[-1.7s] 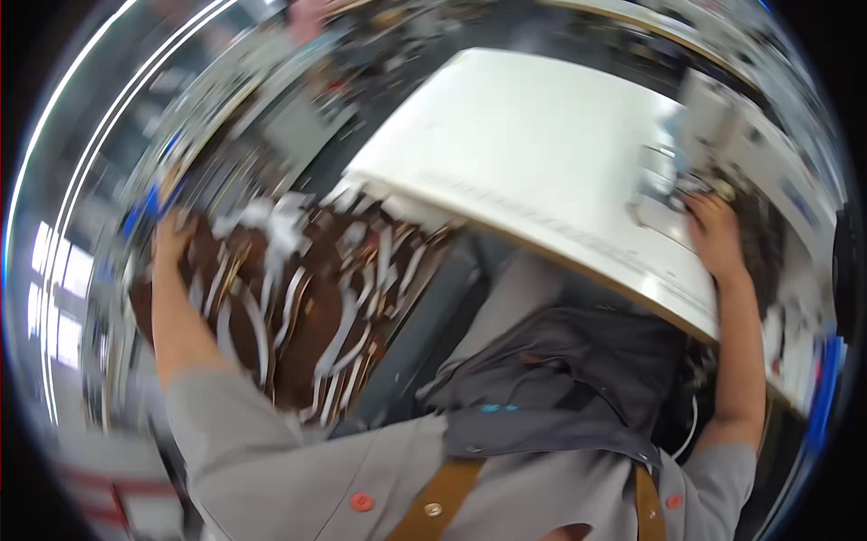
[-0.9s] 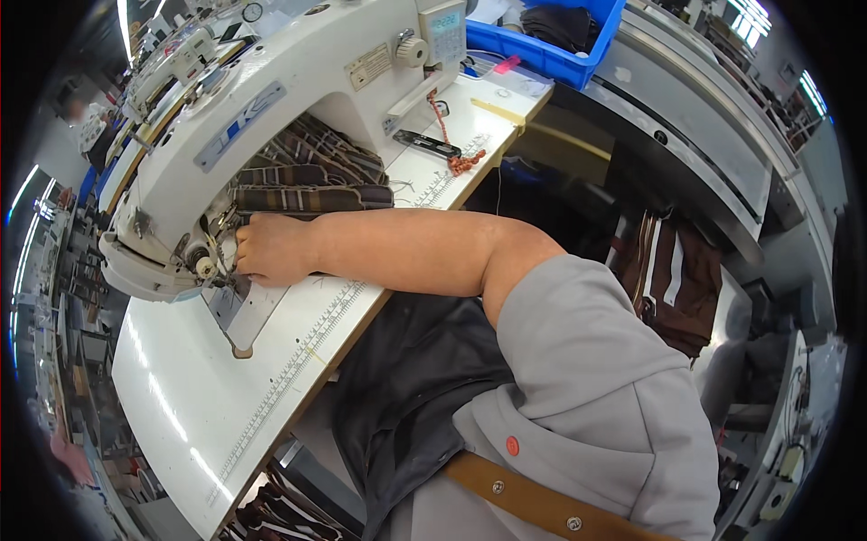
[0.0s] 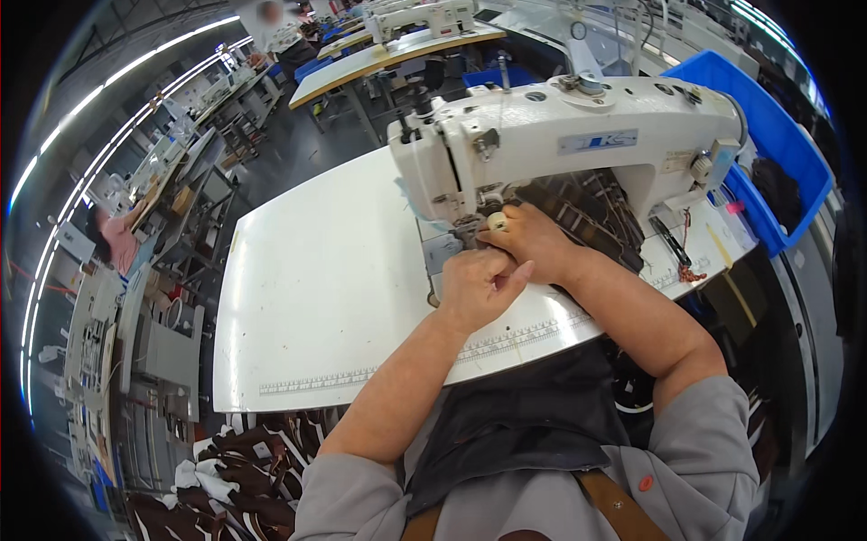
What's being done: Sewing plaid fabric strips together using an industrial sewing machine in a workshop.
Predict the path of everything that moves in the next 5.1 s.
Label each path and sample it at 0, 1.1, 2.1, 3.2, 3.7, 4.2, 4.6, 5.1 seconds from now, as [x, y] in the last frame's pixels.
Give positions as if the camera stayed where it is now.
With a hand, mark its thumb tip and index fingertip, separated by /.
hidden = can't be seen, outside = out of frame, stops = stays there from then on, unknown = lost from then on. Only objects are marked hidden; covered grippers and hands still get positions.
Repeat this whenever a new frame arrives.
plaid fabric strip with zipper: [585, 239] [552, 258] [514, 361] [398, 340] stops
left hand: [528, 269]/[503, 283] [521, 273]/[517, 249] [508, 314]/[512, 275] [432, 258]/[420, 224] [453, 283]/[448, 240] [458, 281]/[449, 237] [438, 279]/[430, 233] [429, 268]/[421, 228]
right hand: [497, 262]/[486, 243] [585, 293]/[602, 251] [548, 336]/[555, 319] [495, 266]/[494, 262] [488, 252]/[491, 245] [481, 223]/[497, 242] [471, 240]/[487, 244] [694, 195]/[698, 197]

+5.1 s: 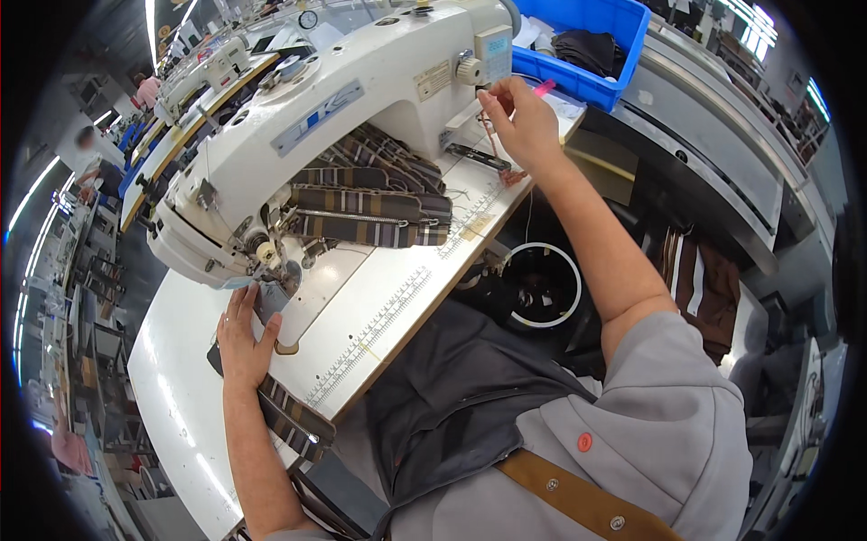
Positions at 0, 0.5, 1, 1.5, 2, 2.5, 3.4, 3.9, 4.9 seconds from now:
plaid fabric strip with zipper: [279, 404] [279, 404] [279, 404] [279, 404] [279, 404] [279, 404] [270, 396] [320, 398] [324, 355]
left hand: [276, 319]/[252, 287] [401, 292]/[393, 254] [506, 175]/[463, 134] [516, 172]/[467, 131] [502, 256]/[462, 192] [285, 461]/[271, 437] [257, 359]/[240, 338] [318, 358]/[267, 324] [313, 322]/[286, 292]
right hand: [479, 100]/[489, 100] [453, 95]/[474, 85] [468, 85]/[487, 75] [486, 72]/[485, 67] [472, 82]/[474, 76] [452, 78]/[466, 70] [469, 72]/[492, 64] [381, 221]/[386, 208] [321, 305]/[306, 290]

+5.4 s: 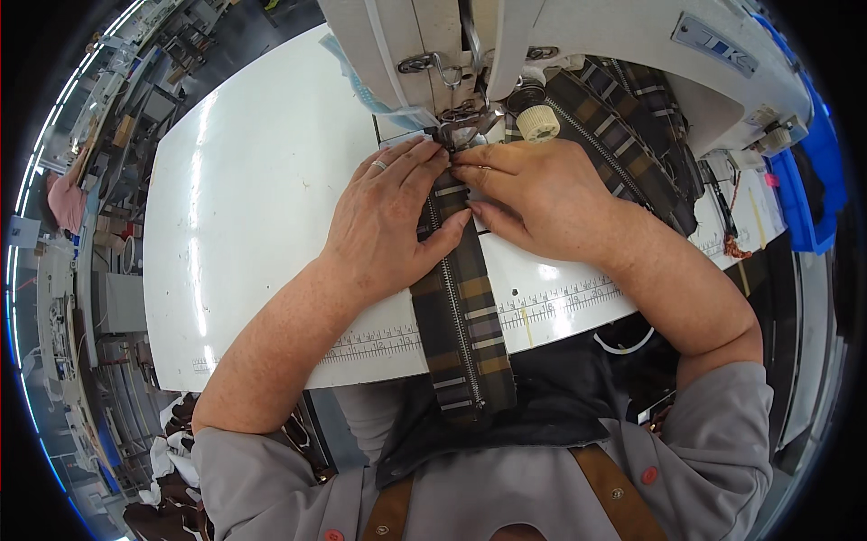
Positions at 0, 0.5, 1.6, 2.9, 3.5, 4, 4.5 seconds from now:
plaid fabric strip with zipper: [455, 291] [460, 287] [414, 287] [412, 287] [416, 286] [415, 286] [409, 282]
left hand: [453, 214]/[439, 154] [453, 221]/[440, 151] [415, 207]/[407, 152] stops
right hand: [482, 208]/[468, 179] [478, 205]/[476, 184] [770, 127]/[762, 113] [765, 125]/[759, 109] [776, 131]/[761, 110] stops

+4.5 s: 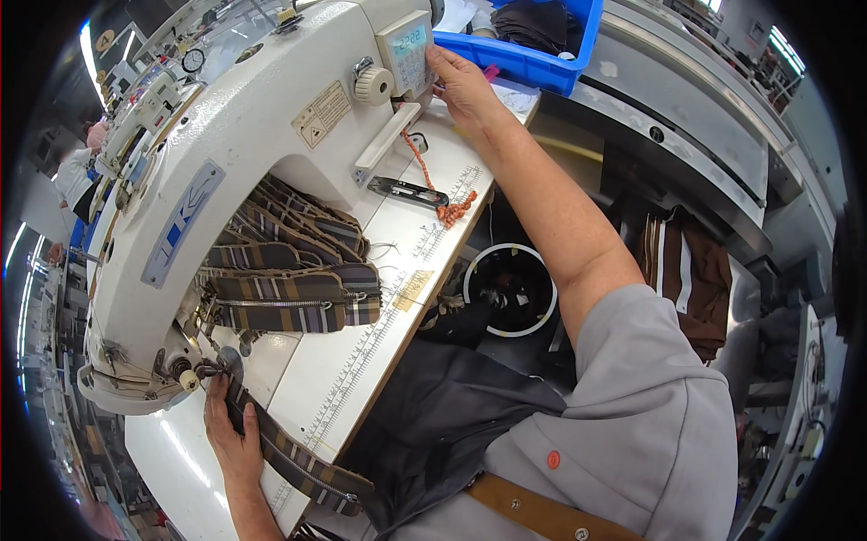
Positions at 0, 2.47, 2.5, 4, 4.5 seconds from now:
plaid fabric strip with zipper: [282, 449] [302, 431] [300, 427] [235, 390] [216, 372]
left hand: [246, 405]/[222, 378] [287, 414]/[258, 381] [290, 418]/[261, 385] [287, 427]/[264, 401] [246, 389]/[240, 373]
right hand: [424, 49]/[410, 46] [262, 382]/[254, 376] [262, 381]/[254, 374] [269, 382]/[251, 374] [269, 376]/[254, 373]

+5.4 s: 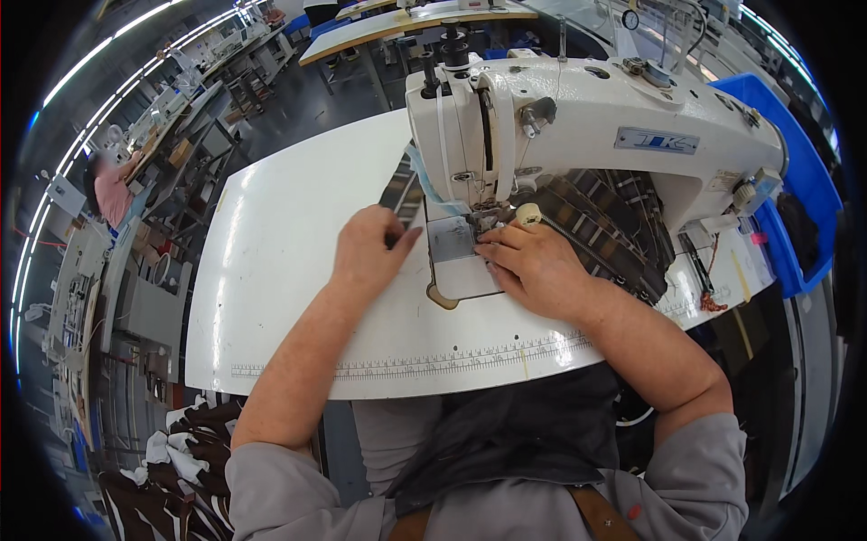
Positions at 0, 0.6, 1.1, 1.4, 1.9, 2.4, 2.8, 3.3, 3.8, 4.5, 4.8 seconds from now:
plaid fabric strip with zipper: [402, 196] [432, 367] [474, 342] [473, 338] [471, 312] [465, 272] [458, 244] [452, 219] [414, 194] [297, 228] [297, 228]
plaid fabric strip with zipper: [603, 250] [603, 250] [603, 250] [603, 250] [603, 250] [603, 250] [603, 250] [603, 250] [612, 247] [581, 288] [497, 326]
plaid fabric strip with zipper: hidden hidden hidden hidden hidden hidden hidden hidden hidden [592, 248] [569, 299]
left hand: [412, 236]/[398, 215] [422, 366]/[437, 328] [472, 338]/[466, 250] [476, 326]/[465, 243] [473, 317]/[467, 241] [474, 311]/[466, 248] [466, 296]/[465, 250] [459, 259]/[463, 230] [442, 252]/[436, 221] [475, 284]/[478, 271] [481, 272]/[467, 237]
right hand: [495, 268]/[485, 255] [489, 281]/[479, 259] [489, 285]/[488, 253] [489, 282]/[487, 250] [486, 284]/[487, 249] [487, 283]/[486, 250] [488, 280]/[487, 249] [489, 276]/[488, 252] [534, 233]/[541, 203] [594, 287]/[612, 293] [549, 319]/[562, 307]

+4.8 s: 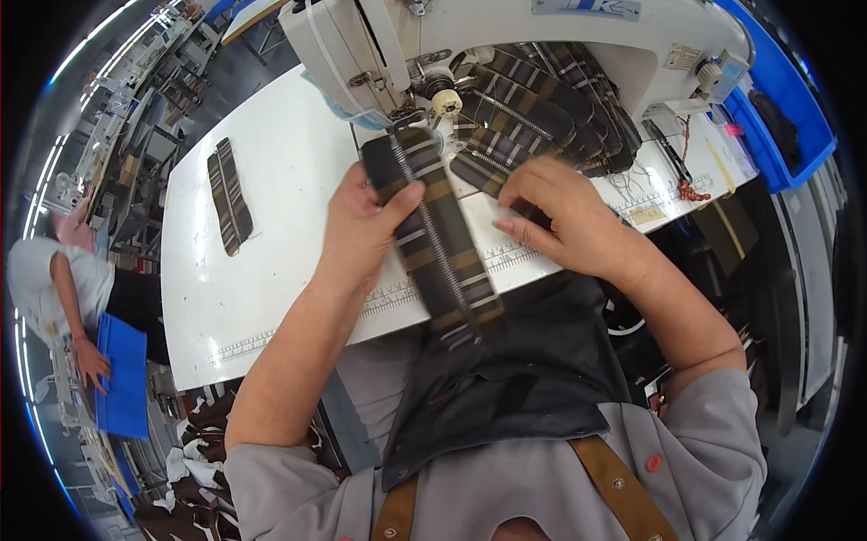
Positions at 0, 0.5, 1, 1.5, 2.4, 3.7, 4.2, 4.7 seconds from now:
plaid fabric strip with zipper: [433, 237] [385, 266] [423, 263] [433, 271] [422, 240] [368, 146] [335, 130] [354, 240]
plaid fabric strip with zipper: [522, 196] [534, 132] [569, 107] stops
left hand: [417, 187]/[397, 156] [379, 205]/[343, 154] [397, 205]/[379, 167] [407, 206]/[402, 158] [408, 195]/[406, 156] [405, 179]/[395, 150] [395, 171]/[382, 150] [304, 316]/[321, 269]
right hand: [504, 224]/[516, 207] [535, 124]/[535, 91] [468, 173]/[475, 151] [431, 197]/[423, 169] [429, 200]/[424, 163] [432, 194]/[426, 164] [431, 193]/[426, 165] [433, 184]/[427, 166]

